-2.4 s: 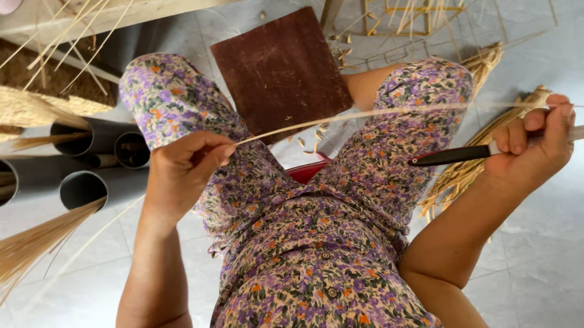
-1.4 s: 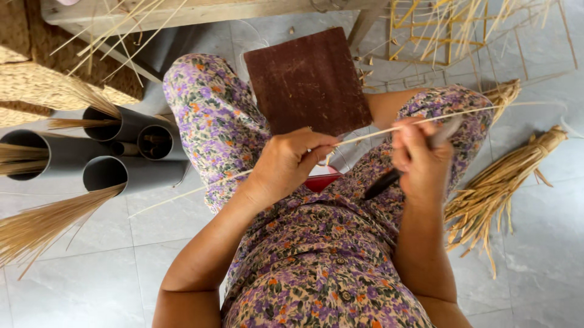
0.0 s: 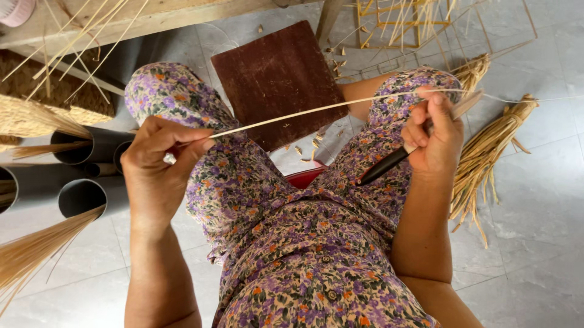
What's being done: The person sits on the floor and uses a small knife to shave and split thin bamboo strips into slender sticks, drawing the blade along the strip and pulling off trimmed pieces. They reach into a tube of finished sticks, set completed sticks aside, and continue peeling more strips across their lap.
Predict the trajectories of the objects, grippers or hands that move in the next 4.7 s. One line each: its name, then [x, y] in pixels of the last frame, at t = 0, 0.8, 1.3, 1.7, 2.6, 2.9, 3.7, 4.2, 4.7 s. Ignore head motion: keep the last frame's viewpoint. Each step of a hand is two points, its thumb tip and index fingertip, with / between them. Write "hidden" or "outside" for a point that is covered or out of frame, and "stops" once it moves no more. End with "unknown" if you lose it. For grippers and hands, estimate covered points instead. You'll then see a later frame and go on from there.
black-handled knife: [422, 138] [349, 162] [340, 154] [368, 129] [440, 127] [386, 131] [333, 172] [330, 158] [335, 160]
long thin bamboo strip: [338, 105] [395, 89] [391, 79] [406, 82] [327, 95] [310, 91] [371, 122] [386, 127] [389, 126]
left hand: [212, 141]/[205, 132] [284, 149]/[273, 142] [261, 105]/[255, 95] [244, 107]/[250, 106] [155, 79]/[163, 78] [186, 76]/[185, 66] [288, 112]/[277, 104] [309, 118]/[296, 109] [316, 122]/[301, 111]
right hand: [439, 99]/[426, 95] [352, 134]/[326, 133] [329, 140]/[303, 139] [368, 106]/[358, 106] [442, 99]/[435, 103] [384, 110]/[357, 116] [344, 168]/[323, 115] [329, 146]/[308, 103] [333, 151]/[314, 109]

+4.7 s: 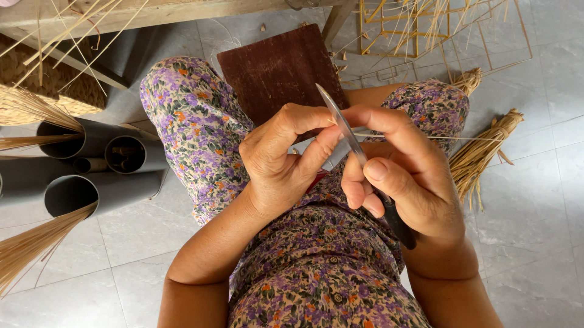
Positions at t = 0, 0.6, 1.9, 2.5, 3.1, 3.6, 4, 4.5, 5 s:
black-handled knife: [366, 167] [363, 165] [361, 157] [359, 159] [338, 170] [350, 166] [359, 178] [344, 179] [350, 182]
long thin bamboo strip: [420, 137] [420, 138] [425, 138] [426, 143] [417, 144] [412, 141] [421, 156] [417, 153] [419, 159]
left hand: [341, 128]/[329, 116] [337, 124]/[328, 121] [334, 114]/[326, 117] [323, 118]/[316, 113] [313, 123]/[303, 125] [287, 124]/[284, 129] [329, 135]/[324, 124] [312, 132]/[310, 131] [326, 138]/[325, 133]
right hand: [369, 158]/[343, 116] [365, 157]/[343, 112] [362, 145]/[344, 103] [358, 151]/[338, 108] [334, 165]/[327, 116] [342, 152]/[338, 109] [361, 167]/[347, 124] [343, 167]/[345, 125] [349, 173]/[344, 132]

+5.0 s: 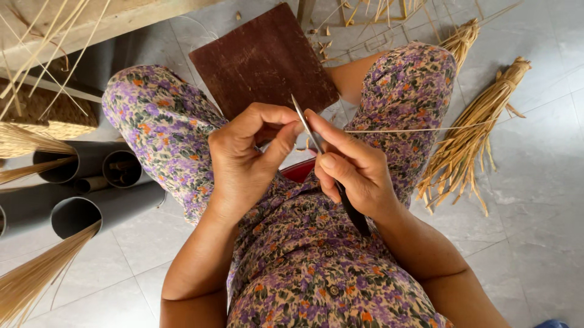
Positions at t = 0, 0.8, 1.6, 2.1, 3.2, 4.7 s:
black-handled knife: [329, 165] [327, 166] [321, 161] [314, 168] [333, 138] [384, 107]
long thin bamboo strip: [397, 130] [396, 133] [379, 133] [370, 133] [363, 81] [341, 101]
left hand: [297, 124]/[294, 119] [293, 130]/[291, 128] [254, 128]/[251, 131] [246, 137]/[243, 135] [156, 155]/[151, 131] [190, 181]/[201, 174]
right hand: [327, 156]/[316, 114] [319, 159]/[312, 117] [312, 165]/[329, 140] [305, 165]/[299, 145] [324, 132]/[325, 100] [375, 96]/[375, 75]

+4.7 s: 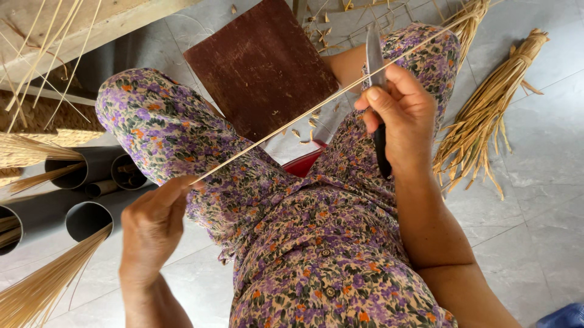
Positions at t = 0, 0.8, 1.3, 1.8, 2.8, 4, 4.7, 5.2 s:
black-handled knife: [379, 100] [343, 118] [332, 124] [350, 114] [332, 124] [379, 103] [345, 115] [379, 104]
long thin bamboo strip: [333, 97] [326, 99] [332, 98] [314, 113] [319, 108] [303, 121] [314, 122] [295, 138]
left hand: [187, 186]/[198, 179] [116, 199]/[29, 182] [295, 129]/[303, 112] [254, 155]/[262, 142] [301, 137]/[300, 110] [224, 190]/[223, 166] [302, 134]/[305, 126] [249, 178]/[255, 169]
right hand: [369, 89]/[368, 67] [334, 112]/[330, 98] [323, 124]/[321, 102] [342, 106]/[339, 91] [323, 123]/[320, 103] [370, 89]/[366, 73] [337, 112]/[334, 95] [372, 91]/[369, 72]

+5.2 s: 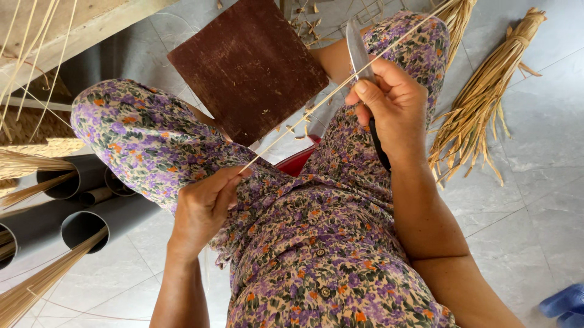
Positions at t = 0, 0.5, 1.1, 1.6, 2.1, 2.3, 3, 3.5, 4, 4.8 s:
black-handled knife: [368, 95] [370, 95] [327, 111] [358, 97] [397, 81] [395, 81] [355, 101] [354, 102] [364, 97] [456, 72]
long thin bamboo strip: [283, 135] [305, 141] [302, 119] [295, 128] [289, 139] [292, 133] [315, 122] [300, 125] [287, 137] [241, 109]
left hand: [238, 179]/[244, 168] [227, 201]/[222, 171] [297, 136]/[303, 124] [254, 165]/[262, 158] [217, 199]/[225, 182] [216, 200]/[223, 187] [312, 134]/[316, 116] [274, 149]/[281, 141] [262, 160]/[268, 151] [234, 141]/[244, 129]
right hand: [359, 82]/[355, 62] [361, 80]/[356, 65] [320, 111]/[315, 92] [351, 85]/[348, 68] [390, 64]/[387, 49] [388, 65]/[385, 50] [347, 90]/[342, 76] [348, 89]/[342, 77] [358, 82]/[354, 60] [457, 46]/[462, 25]

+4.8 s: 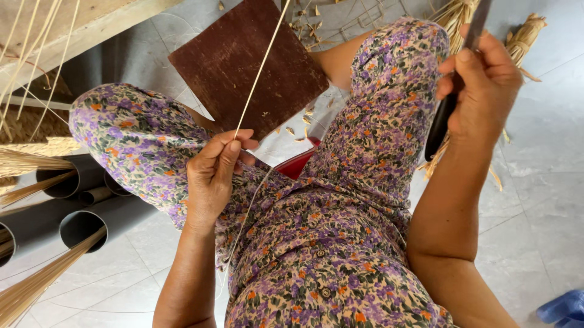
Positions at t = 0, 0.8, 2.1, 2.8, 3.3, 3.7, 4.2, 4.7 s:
black-handled knife: [459, 77] [394, 107] [343, 128] [380, 111] [429, 85] [418, 76] [414, 66] [423, 66]
long thin bamboo strip: [245, 111] [276, 99] [272, 90] [263, 87] [244, 83] stops
fine bamboo sliver: [248, 210] hidden [297, 75] [327, 112] [324, 108] [323, 118] [320, 119] [310, 133]
left hand: [237, 143]/[247, 132] [254, 148]/[266, 135] [276, 152]/[270, 145] [259, 177]/[262, 174] [235, 181]/[239, 179] [249, 189]/[253, 187] [242, 186]/[248, 191] [224, 188]/[230, 197]
right hand: [460, 51]/[465, 31] [394, 92]/[387, 62] [327, 98]/[310, 99] [374, 88]/[355, 56] [423, 68]/[422, 28] [408, 56]/[421, 22] [403, 61]/[412, 25] [422, 65]/[427, 34]

